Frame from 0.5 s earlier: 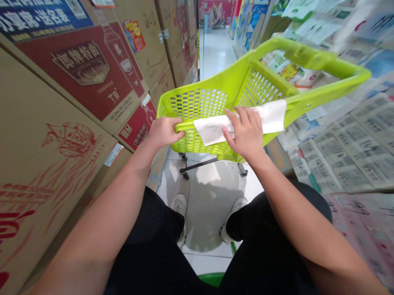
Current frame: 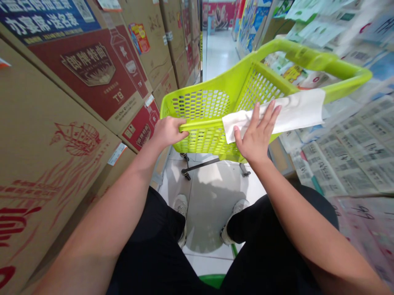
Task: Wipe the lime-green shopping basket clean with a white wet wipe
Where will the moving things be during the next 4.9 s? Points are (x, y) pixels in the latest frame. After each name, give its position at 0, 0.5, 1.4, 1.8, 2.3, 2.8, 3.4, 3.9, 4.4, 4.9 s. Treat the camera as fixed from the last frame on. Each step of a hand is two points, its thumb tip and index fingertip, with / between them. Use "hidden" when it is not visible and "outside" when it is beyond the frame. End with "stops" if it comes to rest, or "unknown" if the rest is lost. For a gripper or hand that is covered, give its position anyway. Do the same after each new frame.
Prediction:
white wet wipe: (274, 116) (288, 111) (235, 125) (253, 117) (229, 128) (219, 129) (228, 134) (204, 131) (193, 140) (209, 141)
left hand: (185, 132)/(182, 132) (186, 132)/(183, 131) (193, 133)/(190, 130) (188, 132)/(186, 130) (193, 133)/(190, 131) (202, 136)/(199, 134) (205, 125)/(202, 134) (176, 115)/(173, 107) (171, 114)/(173, 111) (184, 120)/(184, 126)
right hand: (236, 128)/(257, 104) (255, 116)/(274, 92) (210, 140)/(229, 114) (233, 127)/(253, 104) (209, 141)/(227, 117) (207, 139)/(209, 120) (239, 117)/(226, 120) (213, 141)/(212, 133) (193, 153)/(191, 139) (215, 137)/(221, 145)

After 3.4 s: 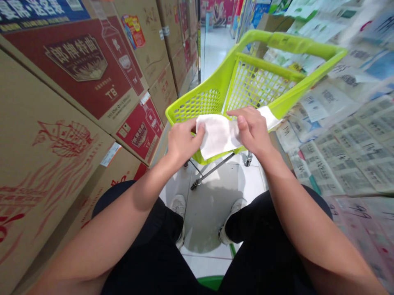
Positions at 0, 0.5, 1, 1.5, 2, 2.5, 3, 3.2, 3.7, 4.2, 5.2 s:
lime-green shopping cart: (233, 97) (235, 99) (235, 101) (234, 98) (231, 92) (217, 92) (206, 92) (203, 92) (202, 94) (207, 95) (209, 96)
white wet wipe: (228, 134) (203, 131) (191, 140) (207, 141) (234, 135) (224, 139) (220, 136) (219, 139) (209, 145) (218, 145) (217, 146)
left hand: (204, 124)/(200, 134) (173, 114)/(170, 106) (168, 113)/(170, 110) (181, 119)/(181, 125) (212, 126)/(211, 132) (203, 129)/(199, 132) unknown
right hand: (240, 116)/(225, 120) (212, 141)/(211, 133) (191, 154)/(189, 139) (214, 137)/(220, 145) (235, 134)/(233, 138) (226, 130)/(225, 132) (208, 136)/(215, 137) (220, 128)/(224, 134) (201, 141)/(213, 142) (195, 141)/(210, 144) (209, 144)/(220, 146)

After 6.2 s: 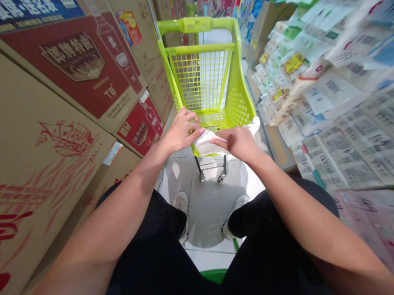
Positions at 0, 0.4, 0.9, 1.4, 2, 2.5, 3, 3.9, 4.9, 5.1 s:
white wet wipe: (219, 141) (210, 143) (209, 145) (217, 139) (210, 143) (210, 147) (218, 141) (212, 140) (201, 149) (200, 150)
left hand: (206, 131)/(198, 138) (192, 125)/(181, 134) (197, 122)/(193, 134) (199, 124)/(191, 133) (201, 126)/(192, 133) (199, 131)/(190, 136) (204, 131)/(197, 132) (201, 127)/(201, 130) (203, 128)/(201, 131) (199, 126)/(195, 132)
right hand: (207, 140)/(218, 143) (205, 142)/(221, 143) (197, 140)/(210, 141) (221, 136)/(228, 136) (206, 139)/(217, 141) (205, 139)/(211, 141) (225, 135)/(225, 137) (214, 138)/(214, 139) (202, 138)/(206, 142) (201, 139)/(204, 140)

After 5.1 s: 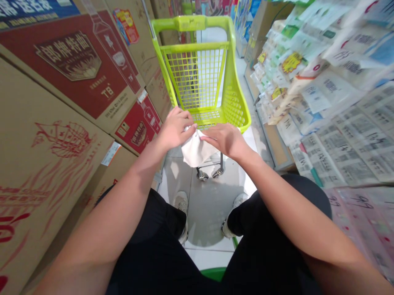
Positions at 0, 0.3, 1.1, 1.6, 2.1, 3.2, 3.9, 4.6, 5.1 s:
lime-green shopping cart: (201, 87) (198, 87) (196, 88) (199, 88) (200, 88) (207, 95) (204, 107) stops
white wet wipe: (199, 149) (211, 138) (205, 140) (195, 149) (203, 151) (236, 147) (212, 139) (223, 132) (224, 151)
left hand: (198, 126)/(194, 132) (198, 129)/(194, 131) (194, 132)/(192, 131) (198, 131)/(196, 132) (205, 132)/(210, 121) (230, 134)/(222, 141) (207, 110)/(201, 100) (212, 113)/(204, 116) (219, 131)/(211, 132)
right hand: (200, 139)/(202, 139) (225, 135)/(223, 132) (214, 136)/(215, 133) (193, 139)/(199, 140) (202, 138)/(207, 140) (245, 117)/(250, 134) (228, 161)/(226, 145) (209, 153)/(212, 159) (223, 135)/(223, 135)

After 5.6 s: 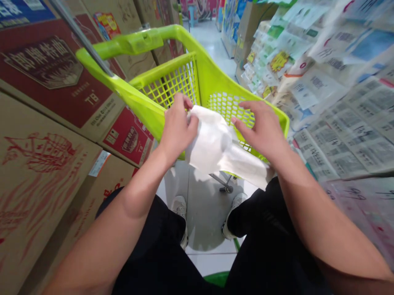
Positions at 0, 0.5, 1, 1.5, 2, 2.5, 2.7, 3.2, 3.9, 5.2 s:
lime-green shopping cart: (194, 102) (198, 106) (191, 106) (183, 111) (174, 102) (170, 103) (170, 101) (166, 102) (170, 102) (176, 103)
white wet wipe: (217, 147) (212, 148) (221, 142) (218, 136) (217, 133) (228, 131) (214, 130) (226, 129) (229, 130) (193, 173)
left hand: (200, 112)/(200, 105) (196, 122)/(192, 125) (204, 126)/(201, 121) (167, 108)/(169, 115) (192, 121)/(182, 127) (184, 118)/(183, 120) (191, 121)/(183, 125) (179, 119)/(171, 124) (185, 120)/(182, 122) (187, 117)/(187, 116)
right hand: (234, 118)/(237, 106) (216, 146)/(226, 148) (237, 140)/(242, 140) (217, 124)/(222, 125) (202, 116)/(208, 125) (234, 108)/(236, 118) (200, 118)/(205, 122) (227, 113)/(230, 119) (219, 126)/(210, 115) (198, 161)/(198, 162)

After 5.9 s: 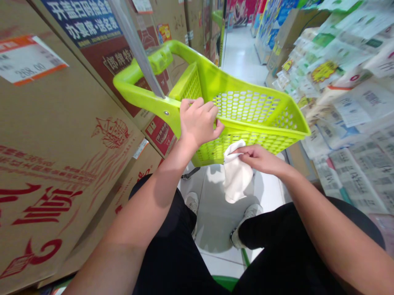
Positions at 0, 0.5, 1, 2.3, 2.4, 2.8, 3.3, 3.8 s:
lime-green shopping cart: (219, 105) (216, 105) (218, 107) (213, 106) (213, 105) (212, 106) (211, 105) (208, 104)
white wet wipe: (237, 170) (285, 110) (263, 139) (258, 139) (267, 140) (258, 138) (289, 141) (262, 140)
left hand: (219, 120)/(215, 120) (220, 120)/(215, 121) (215, 121)/(209, 123) (229, 123)/(209, 124) (228, 122)/(210, 125) (231, 125)/(213, 126) (228, 122)/(213, 124) (225, 122)/(213, 122)
right hand: (237, 160)/(229, 162) (317, 91)/(278, 82) (263, 116)/(265, 130) (263, 123)/(261, 132) (274, 122)/(271, 132) (245, 124)/(240, 128) (248, 123)/(241, 127) (271, 122)/(268, 132)

